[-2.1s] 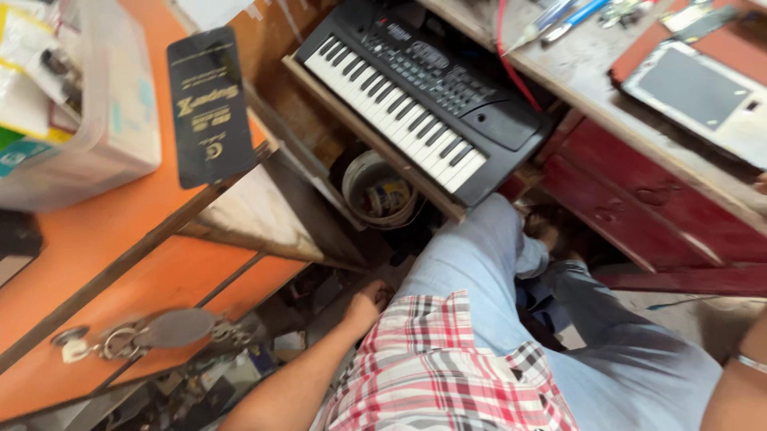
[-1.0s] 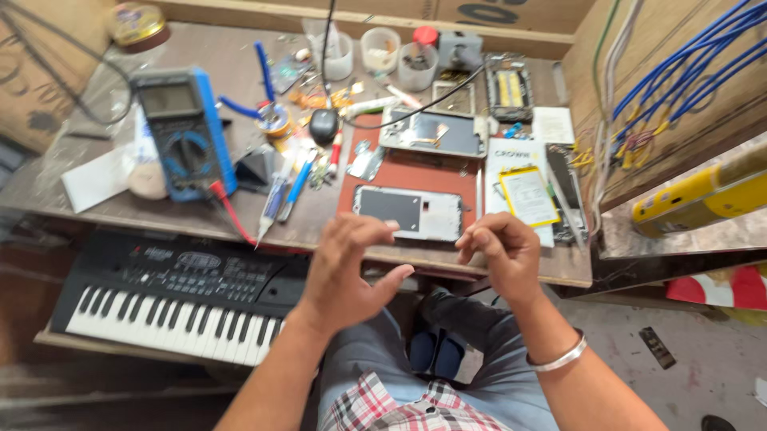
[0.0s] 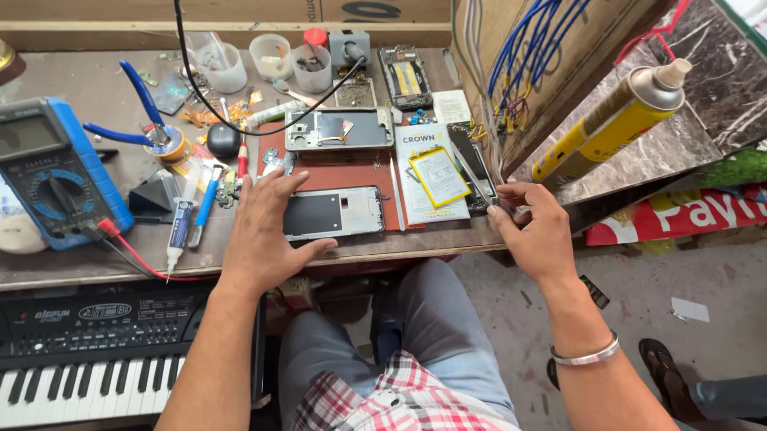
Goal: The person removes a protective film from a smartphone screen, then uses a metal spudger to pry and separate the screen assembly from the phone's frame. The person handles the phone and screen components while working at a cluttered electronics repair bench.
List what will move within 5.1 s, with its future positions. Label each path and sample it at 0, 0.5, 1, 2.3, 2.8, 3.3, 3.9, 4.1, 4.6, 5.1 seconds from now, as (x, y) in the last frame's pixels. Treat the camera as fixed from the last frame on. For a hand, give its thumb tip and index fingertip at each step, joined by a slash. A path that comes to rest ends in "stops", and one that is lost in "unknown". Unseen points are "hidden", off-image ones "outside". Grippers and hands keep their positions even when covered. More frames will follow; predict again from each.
slim metal spudger tool: (473, 177) (472, 175) (467, 196) (388, 175) (435, 140) (451, 140) (479, 196) (424, 219) (431, 222) (412, 246)
left hand: (333, 244)/(304, 171) (330, 235)/(304, 172) (329, 225)/(301, 165) (332, 232)/(300, 171) (333, 233)/(304, 171) (335, 236)/(307, 172) (333, 240)/(305, 173) (334, 244)/(305, 176) (313, 220)/(260, 163) (323, 227)/(341, 222)
right hand: (493, 209)/(502, 187) (492, 202)/(498, 196) (498, 233)/(488, 227) (390, 185)/(391, 176) (439, 148)/(443, 138) (435, 148)/(439, 140) (450, 175)/(417, 179) (395, 193)/(393, 183) (396, 212)/(410, 202) (372, 235)/(391, 225)

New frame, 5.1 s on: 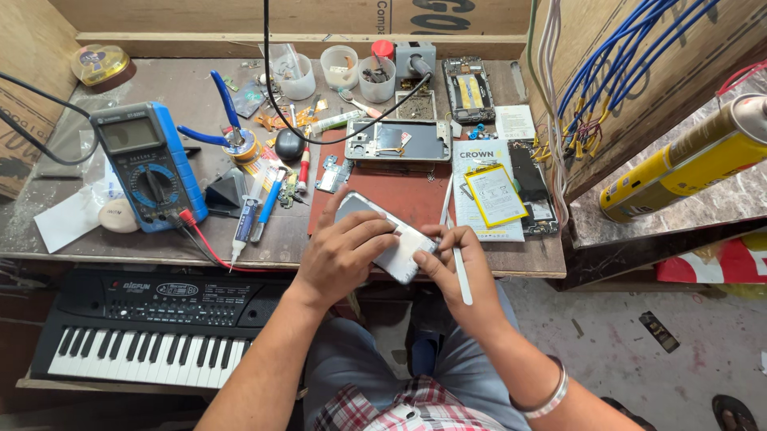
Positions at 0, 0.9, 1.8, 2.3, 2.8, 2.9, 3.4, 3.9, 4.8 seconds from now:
slim metal spudger tool: (460, 266) (492, 247) (496, 250) (497, 247) (498, 237) (495, 239) (495, 237) (479, 232) (472, 238)
left hand: (373, 242)/(392, 239) (383, 258)/(392, 234) (397, 274)/(393, 236) stops
right hand: (421, 255)/(441, 246) (469, 234)/(457, 207) (454, 241)/(455, 235) (457, 233)/(458, 235) (456, 224)/(454, 229) (458, 227)/(456, 231) (454, 227)/(454, 234) (438, 229)/(437, 227) (429, 237)/(426, 225)

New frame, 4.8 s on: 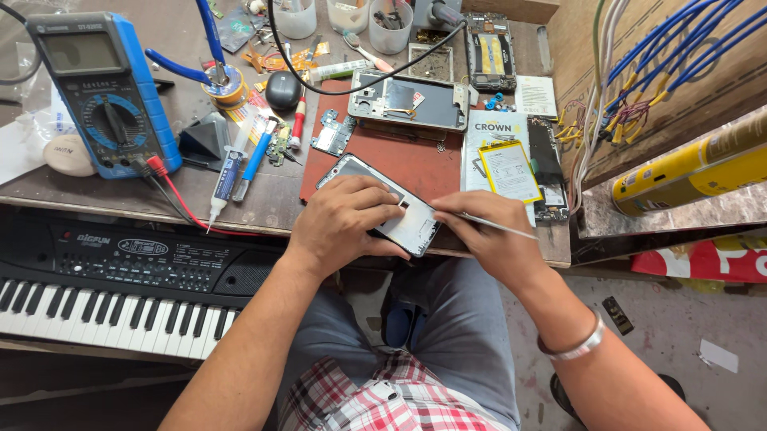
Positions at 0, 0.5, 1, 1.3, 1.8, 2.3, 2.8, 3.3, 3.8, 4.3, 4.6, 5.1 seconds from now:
slim metal spudger tool: (488, 223) (483, 226) (474, 213) (441, 191) (432, 167) (419, 155) (455, 154) (547, 219) (511, 211) (471, 193) stops
right hand: (439, 217)/(438, 203) (434, 215)/(434, 203) (424, 206)/(423, 194) (404, 191)/(404, 180) (389, 174)/(393, 166) (381, 163)/(387, 156) (403, 156)/(404, 158) (510, 193)/(484, 198) (465, 193)/(442, 201) (426, 189)/(426, 183) stops

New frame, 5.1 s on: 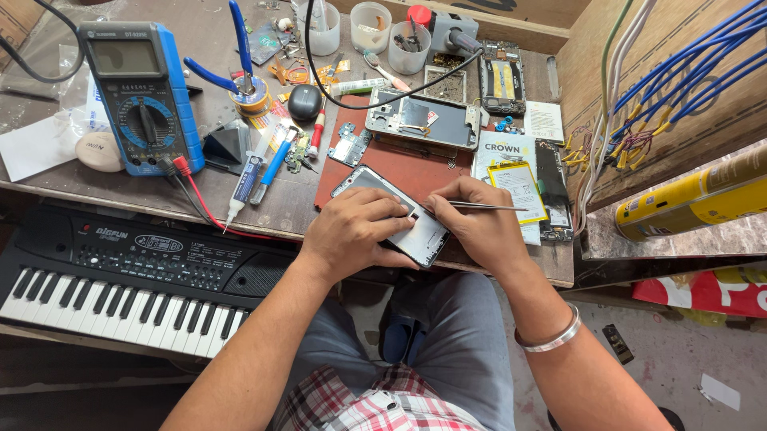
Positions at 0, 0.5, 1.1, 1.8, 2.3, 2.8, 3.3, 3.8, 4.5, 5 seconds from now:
slim metal spudger tool: (478, 206) (465, 203) (472, 194) (462, 191) (449, 188) (458, 190) (451, 184) (433, 181) (434, 193) (429, 188)
right hand: (431, 201)/(434, 200) (427, 199)/(430, 198) (427, 200)/(432, 203) (421, 196)/(426, 198) (414, 192)/(419, 187) (417, 194)/(420, 192) (410, 190)/(410, 186) (396, 183)/(395, 174) stops

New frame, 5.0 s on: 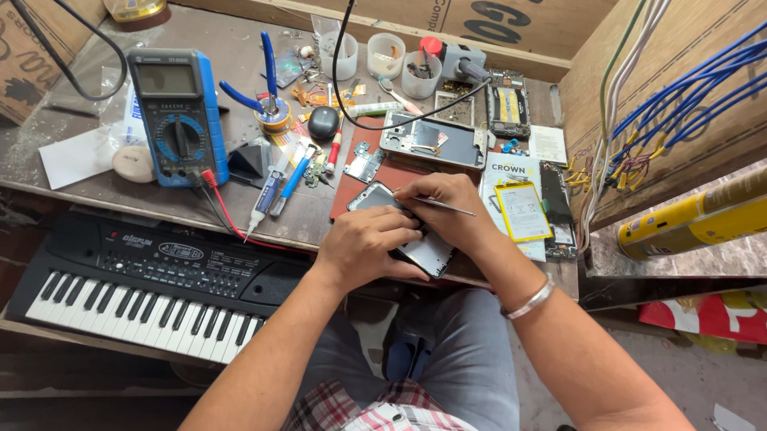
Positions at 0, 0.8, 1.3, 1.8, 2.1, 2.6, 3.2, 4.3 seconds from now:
slim metal spudger tool: (439, 205) (440, 205) (429, 192) (423, 180) stops
right hand: (406, 203)/(403, 195) (409, 203)/(403, 195) (394, 191)/(394, 185) (388, 184)/(385, 177) (390, 185)/(382, 179) (392, 188)/(384, 182) (387, 190)/(382, 186) (390, 185)/(385, 180)

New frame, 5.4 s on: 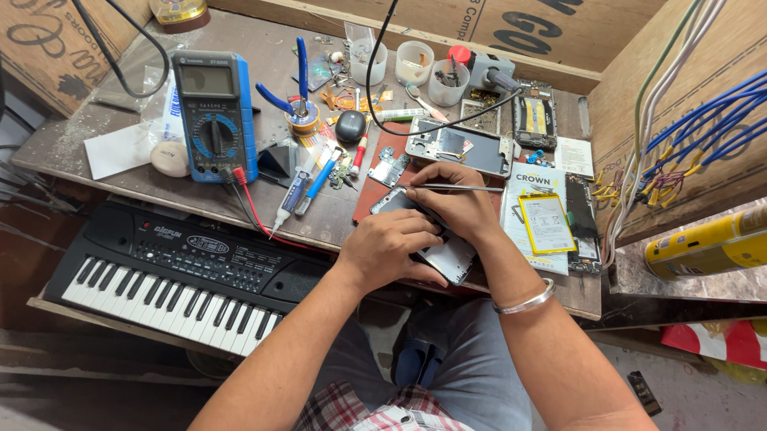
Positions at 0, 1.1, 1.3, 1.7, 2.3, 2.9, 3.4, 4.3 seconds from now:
slim metal spudger tool: (455, 187) (452, 186) (451, 188) (450, 188) (453, 185) (461, 194) (526, 228) (526, 317)
right hand: (410, 192)/(414, 184) (410, 190)/(412, 183) (408, 192)/(409, 186) (408, 192)/(409, 186) (408, 189)/(413, 183) (421, 195)/(429, 192) (477, 208)/(476, 205) (490, 270)/(492, 268)

